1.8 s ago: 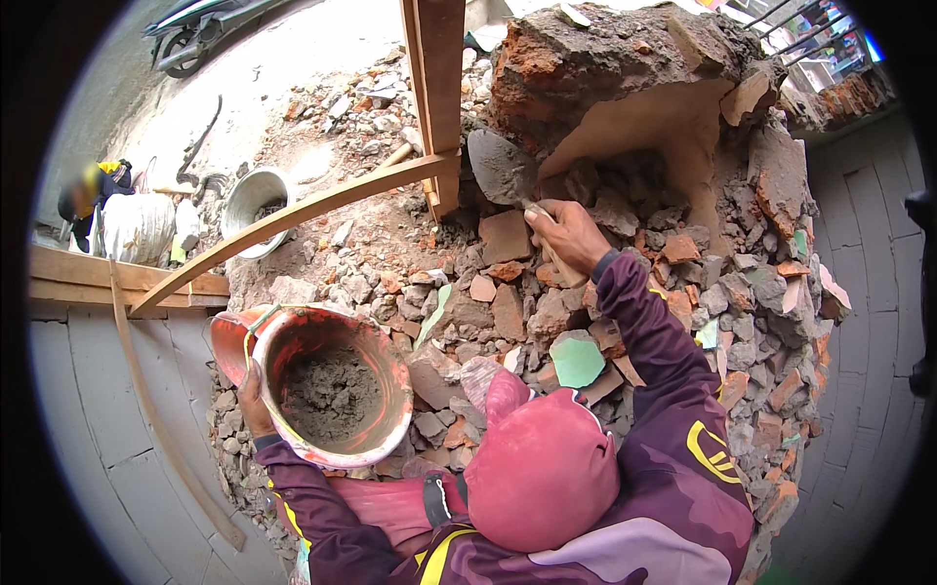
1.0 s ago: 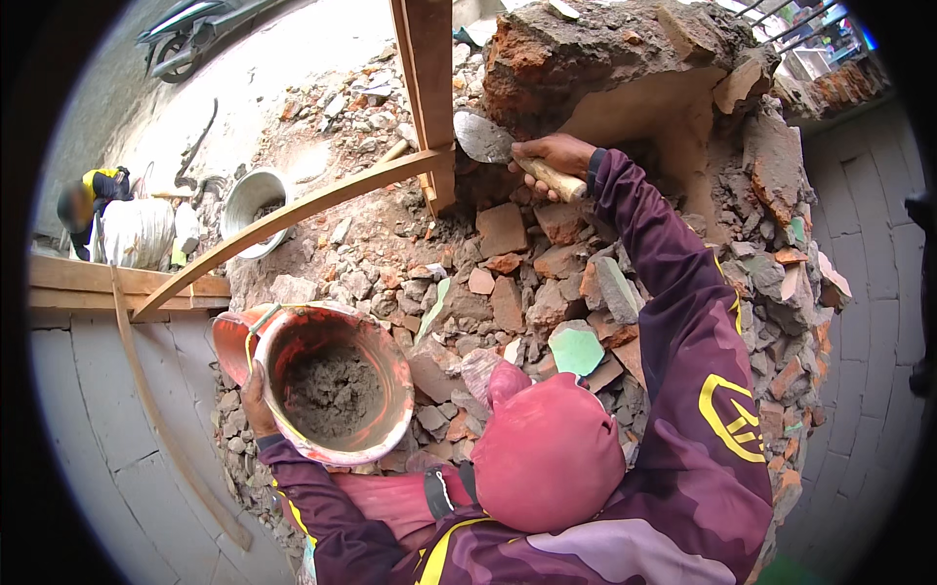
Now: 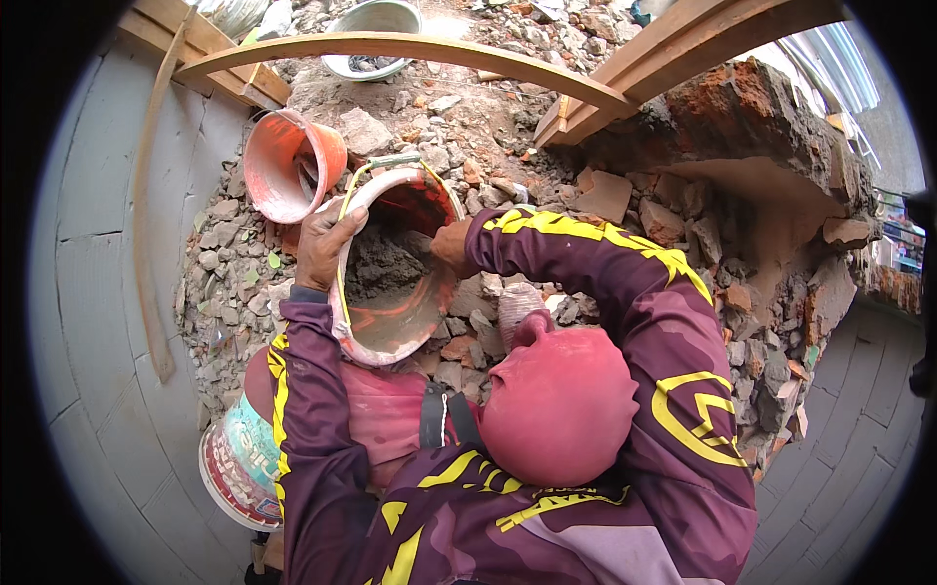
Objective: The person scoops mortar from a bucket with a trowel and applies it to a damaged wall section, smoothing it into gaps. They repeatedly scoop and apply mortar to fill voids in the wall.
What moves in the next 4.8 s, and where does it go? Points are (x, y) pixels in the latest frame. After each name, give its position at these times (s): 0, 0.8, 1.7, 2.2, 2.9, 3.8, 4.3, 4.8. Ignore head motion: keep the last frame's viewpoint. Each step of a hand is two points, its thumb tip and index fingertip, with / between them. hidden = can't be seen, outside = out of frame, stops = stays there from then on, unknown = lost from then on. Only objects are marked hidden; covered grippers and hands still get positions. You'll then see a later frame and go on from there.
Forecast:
wooden-handled trowel: (417, 244) (483, 286) (673, 142) (654, 239) (331, 333) stops
orange mortar bucket with yellow handle: (395, 266) (421, 248) (671, 236) (622, 211) (550, 178) (361, 263) (369, 249) (369, 249)
flat broken orange brick piece: (603, 196) (603, 196) (603, 196) (603, 196) (603, 196) (596, 199) (470, 281) (429, 293)
left hand: (358, 210)/(368, 201) (314, 185)/(332, 187) (300, 180)/(326, 180) (301, 178)/(323, 181) (273, 191)/(270, 196) (235, 228)/(228, 240) (233, 232)/(242, 212) (226, 246)/(216, 223)
right hand: (458, 269)/(454, 261) (528, 334)/(523, 300) (654, 168)/(668, 159) (660, 281)/(662, 270) (518, 221)/(523, 206) (597, 204)/(604, 174) (481, 281)/(492, 262) (503, 212)/(507, 202)

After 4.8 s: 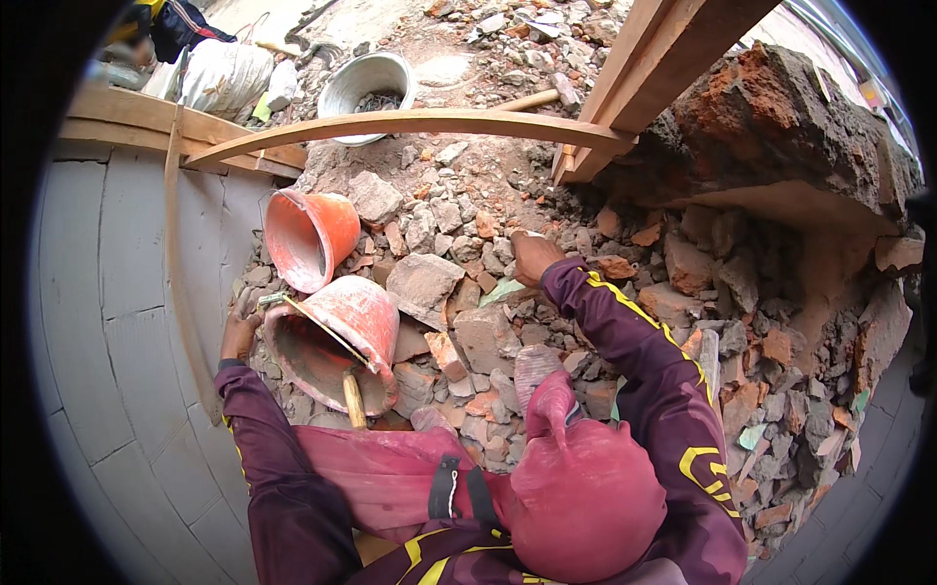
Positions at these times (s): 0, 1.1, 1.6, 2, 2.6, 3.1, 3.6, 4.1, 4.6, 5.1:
flat broken orange brick piece: (445, 355) (448, 354) (450, 352) (639, 276) (689, 169) (681, 147) (675, 114) (670, 108) (673, 127) (674, 110)
left hand: (259, 315)/(250, 292) (323, 313)/(310, 280) (278, 321)/(274, 290) (366, 302)/(361, 271) (538, 98)/(546, 77) (553, 165)/(551, 138) (556, 2)/(571, 18) (607, 6)/(620, 23) (650, 49)/(655, 68) (666, 58)/(667, 77)
right hand: (515, 267)/(521, 255) (450, 347)/(461, 326) (448, 361)/(460, 320) (636, 305)/(677, 278) (642, 205)/(695, 205) (634, 189)/(685, 183) (635, 155)/(686, 149) (636, 147)/(688, 142) (639, 144)/(681, 142) (642, 146)/(683, 135)

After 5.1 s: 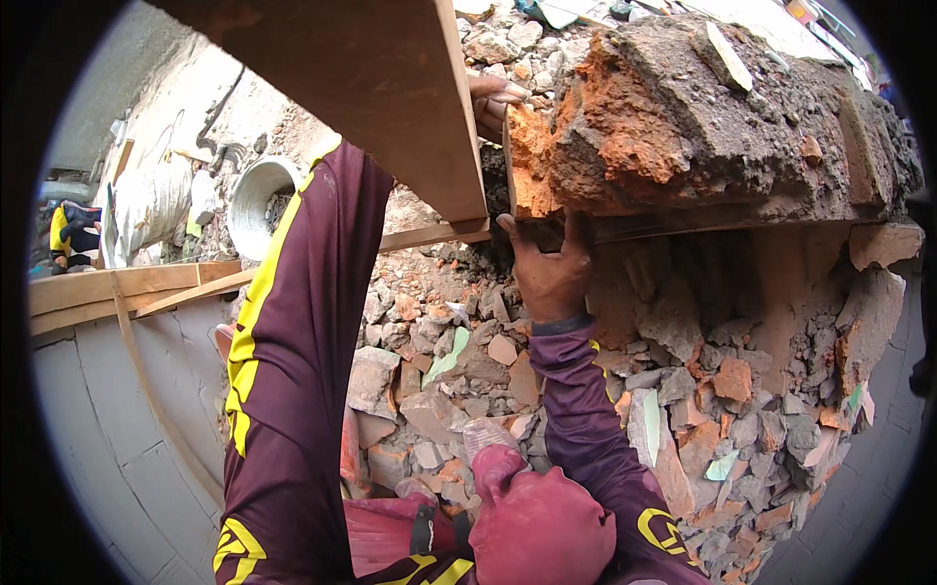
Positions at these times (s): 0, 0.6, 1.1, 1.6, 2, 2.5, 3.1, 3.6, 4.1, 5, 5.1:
wooden-handled trowel: (336, 487) (336, 487) (336, 487) (336, 487) (336, 487) (336, 487) (336, 487) (336, 487) (336, 487) (487, 339) (485, 308)
orange mortar bucket with yellow handle: (351, 453) (351, 453) (351, 453) (351, 453) (351, 453) (351, 453) (351, 453) (351, 453) (303, 474) (293, 469) (291, 464)
flat broken orange brick piece: (530, 161) (521, 162) (522, 168) (525, 168) (519, 155) (505, 175) (527, 188) stops
left hand: (514, 87)/(530, 103) (521, 89)/(535, 110) (480, 96)/(505, 116) (491, 95)/(515, 120) (451, 85)/(501, 93) (464, 43)/(488, 59) (341, 58)/(360, 56) (234, 457)/(235, 456) (262, 465)/(268, 454) (249, 452)/(261, 445) (246, 444)/(260, 441)
right hand: (506, 218)/(555, 185) (506, 226)/(547, 190) (507, 228)/(539, 198) (510, 227)/(548, 198) (499, 212)/(541, 173) (496, 207)/(550, 183) (519, 310)/(544, 277) (370, 475)/(368, 459) (366, 487)/(384, 472) (518, 324)/(530, 296) (507, 300)/(520, 280)

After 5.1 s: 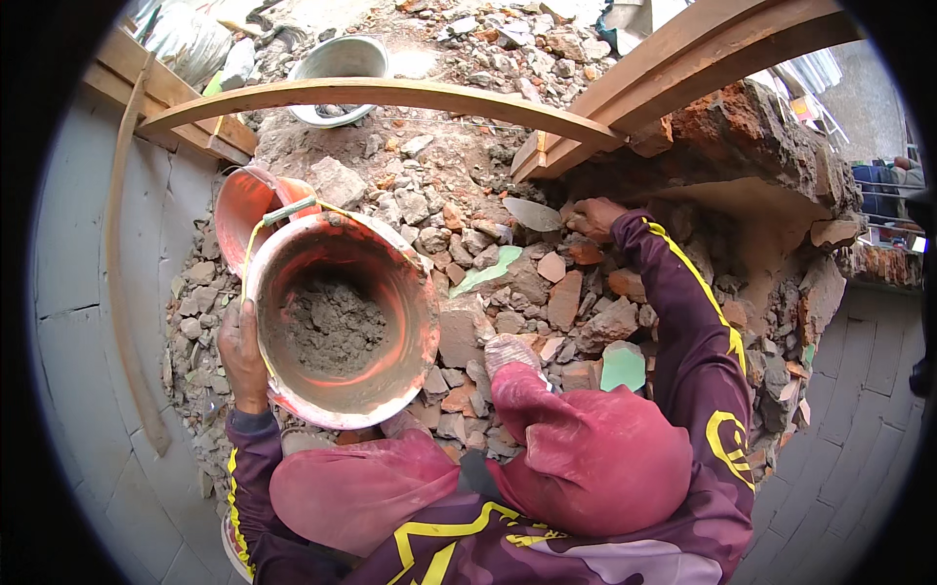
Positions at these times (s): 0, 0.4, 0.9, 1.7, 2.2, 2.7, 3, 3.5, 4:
wooden-handled trowel: (561, 219) (549, 210) (562, 205) (687, 285) (504, 326) (410, 330) (380, 373) (529, 338) (738, 239)
orange mortar bucket with yellow handle: (341, 319) (345, 306) (347, 308) (356, 325) (389, 338) (372, 334) (386, 329) (302, 352) (520, 377)
left hand: (244, 305)/(257, 311) (242, 298)/(252, 294) (247, 296)/(252, 289) (251, 301)/(259, 296) (320, 290)/(311, 292) (310, 290)/(305, 280) (296, 287)/(297, 284) (209, 332)/(216, 343) (496, 38)/(512, 55)
right hand: (567, 225)/(573, 216) (553, 215)/(562, 209) (571, 220)/(581, 214) (698, 279)/(687, 269) (542, 341)/(530, 319) (451, 346)/(439, 331) (410, 385)/(401, 372) (548, 370)/(520, 331) (692, 288)/(688, 248)

